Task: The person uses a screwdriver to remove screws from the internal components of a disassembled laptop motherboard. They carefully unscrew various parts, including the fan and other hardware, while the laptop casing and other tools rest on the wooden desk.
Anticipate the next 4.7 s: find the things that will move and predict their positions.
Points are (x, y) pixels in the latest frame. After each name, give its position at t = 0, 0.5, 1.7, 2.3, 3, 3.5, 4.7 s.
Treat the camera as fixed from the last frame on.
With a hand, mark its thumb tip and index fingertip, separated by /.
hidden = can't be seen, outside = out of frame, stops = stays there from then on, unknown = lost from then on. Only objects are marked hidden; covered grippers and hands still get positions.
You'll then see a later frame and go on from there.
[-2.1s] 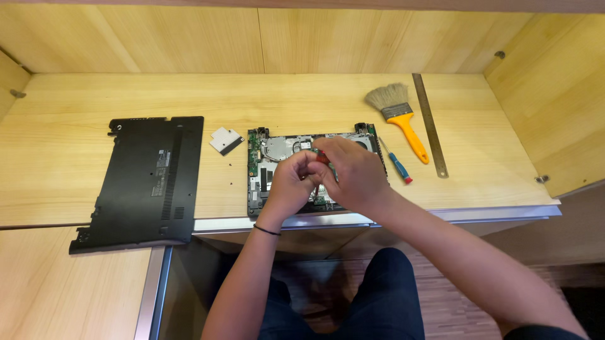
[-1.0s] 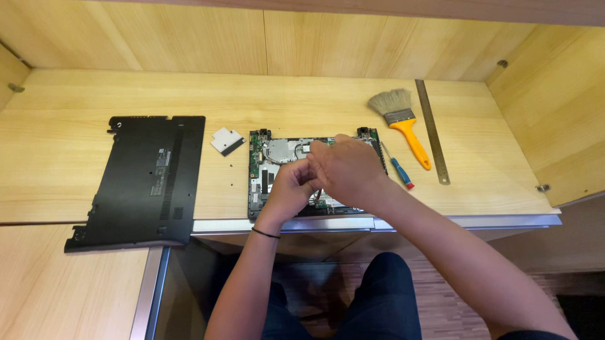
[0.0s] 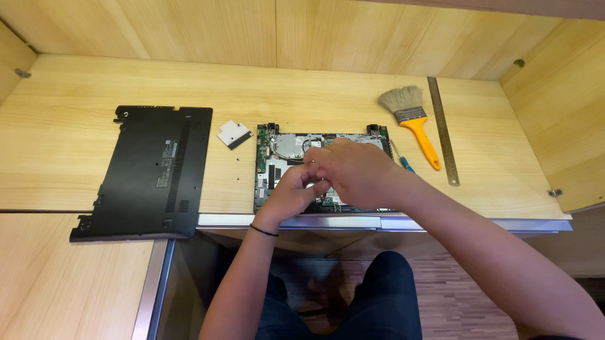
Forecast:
left hand: (332, 186)/(334, 184) (334, 189)/(331, 185) (317, 197)/(318, 195) (316, 196)/(317, 194) (317, 197)/(318, 196) (314, 196)/(316, 196) (325, 209)/(330, 191)
right hand: (325, 175)/(320, 174) (316, 172)/(330, 172) (437, 174)/(439, 162) (337, 195)/(337, 194) (325, 197)/(327, 200) (326, 196)/(328, 199) (435, 171)/(437, 153)

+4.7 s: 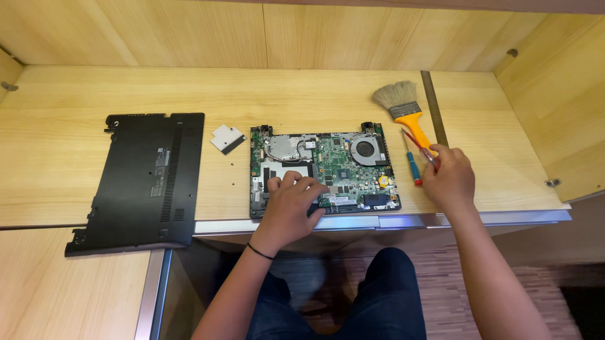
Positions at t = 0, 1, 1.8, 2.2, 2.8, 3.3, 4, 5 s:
red-handled screwdriver: (427, 156) (357, 173) (343, 171) (340, 173) (319, 186) hidden hidden hidden
left hand: (321, 211)/(325, 192) (310, 194)/(314, 188) (306, 198)/(314, 193) (306, 198)/(313, 193) (303, 191)/(313, 183) (315, 180)/(320, 181) (328, 193)/(330, 188) (329, 186)/(332, 179)
right hand: (431, 167)/(432, 149) (365, 169)/(378, 144) (350, 170)/(360, 144) (347, 172)/(355, 146) (313, 161)/(338, 167) (309, 178)/(314, 182) (310, 179)/(319, 183) (348, 177)/(320, 178)

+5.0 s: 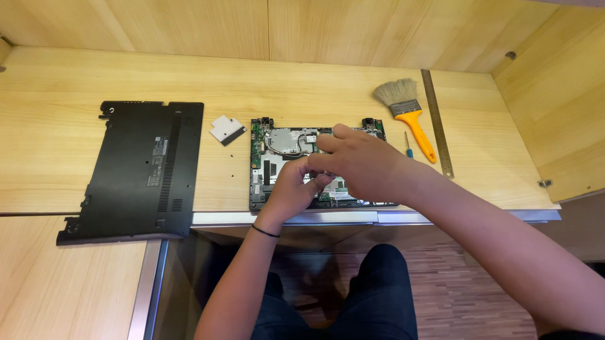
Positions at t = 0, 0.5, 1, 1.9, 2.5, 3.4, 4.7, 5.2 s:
red-handled screwdriver: hidden (382, 172) (397, 170) (390, 173) (396, 170) (387, 182) hidden hidden
left hand: (329, 179)/(332, 173) (357, 183)/(354, 166) (350, 203)/(354, 198) (350, 203)/(354, 199) (350, 203)/(354, 199) (350, 204)/(353, 199) (367, 181)/(369, 179) (380, 185)/(375, 177)
right hand: (349, 170)/(322, 171) (389, 166)/(404, 145) (400, 162)/(410, 145) (391, 169)/(396, 151) (406, 164)/(411, 150) (374, 181)/(381, 176) (386, 179)/(358, 164) (371, 178)/(369, 167)

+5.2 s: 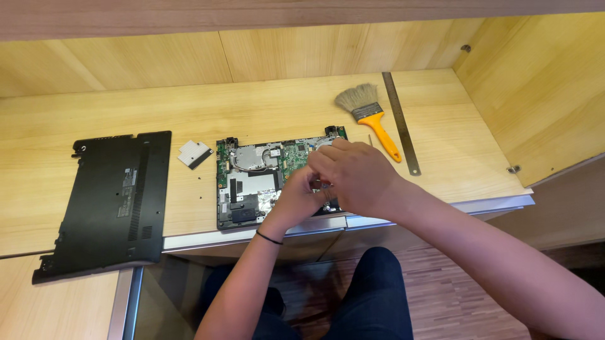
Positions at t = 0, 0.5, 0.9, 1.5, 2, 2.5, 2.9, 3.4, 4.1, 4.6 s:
red-handled screwdriver: hidden hidden hidden hidden (340, 169) (329, 170) (367, 183) (367, 195) (408, 188) (402, 176)
tiny black screw: hidden hidden hidden hidden hidden hidden hidden (327, 201) (257, 202) (204, 202)
left hand: (342, 191)/(336, 183) (343, 189)/(335, 192) (338, 184)/(327, 174) (349, 200)/(335, 184) (343, 193)/(331, 180) (341, 182)/(328, 175) (318, 192)/(318, 190) (323, 209)/(325, 203) (207, 208)/(200, 206) (214, 222)/(215, 217)
right hand: (327, 185)/(322, 175) (319, 166)/(329, 169) (323, 175)/(329, 170) (334, 177)/(342, 175) (333, 174)/(336, 168) (323, 178)/(318, 163) (377, 172)/(381, 163) (388, 184)/(392, 178) (426, 184)/(442, 176) (407, 168)/(431, 151)

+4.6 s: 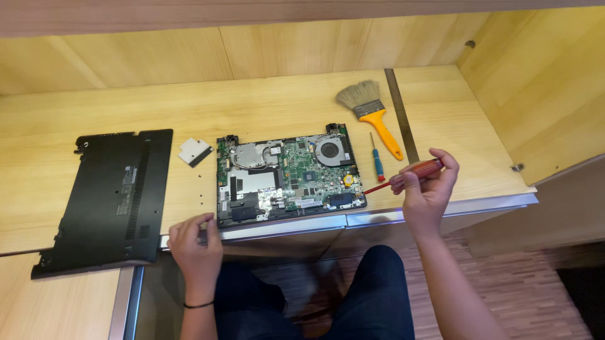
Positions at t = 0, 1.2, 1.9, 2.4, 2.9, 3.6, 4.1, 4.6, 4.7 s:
red-handled screwdriver: (401, 178) (370, 178) (362, 181) (360, 181) hidden hidden hidden hidden hidden
left hand: (212, 222)/(213, 217) (340, 209)/(347, 205) (371, 185)/(366, 177) (358, 178)/(367, 173) (367, 185)/(366, 169) (373, 186)/(371, 173) (374, 183)/(373, 171) (376, 187)/(374, 169) (372, 186)/(378, 174)
right hand: (406, 169)/(431, 153) (359, 156)/(378, 166) (358, 158)/(373, 163) (388, 175)/(363, 173) (373, 169)/(361, 162) (379, 164)/(362, 155) (372, 163)/(368, 162) (364, 162)/(362, 159) (373, 165)/(363, 163)

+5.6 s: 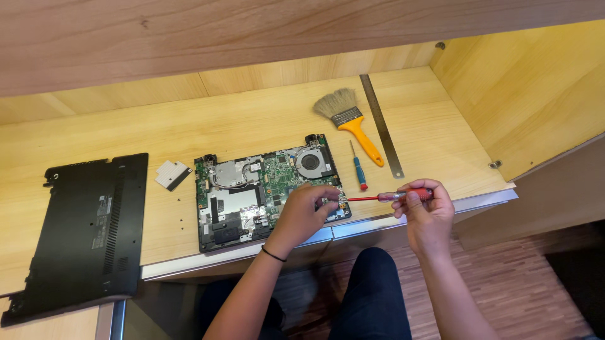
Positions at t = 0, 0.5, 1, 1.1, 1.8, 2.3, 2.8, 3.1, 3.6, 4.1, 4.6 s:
red-handled screwdriver: (389, 196) (395, 171) (371, 152) (369, 152) (366, 157) stops
tiny black screw: (345, 199) (263, 212) (182, 225) stops
left hand: (335, 206)/(341, 194) (197, 228)/(192, 226) (158, 239)/(156, 226) (153, 238)/(153, 228) (308, 220)/(314, 216) (314, 221)/(316, 216) stops
right hand: (410, 191)/(413, 185) (407, 175)/(408, 174) (378, 163)/(370, 158) (378, 163)/(371, 159) (331, 190)/(330, 189) stops

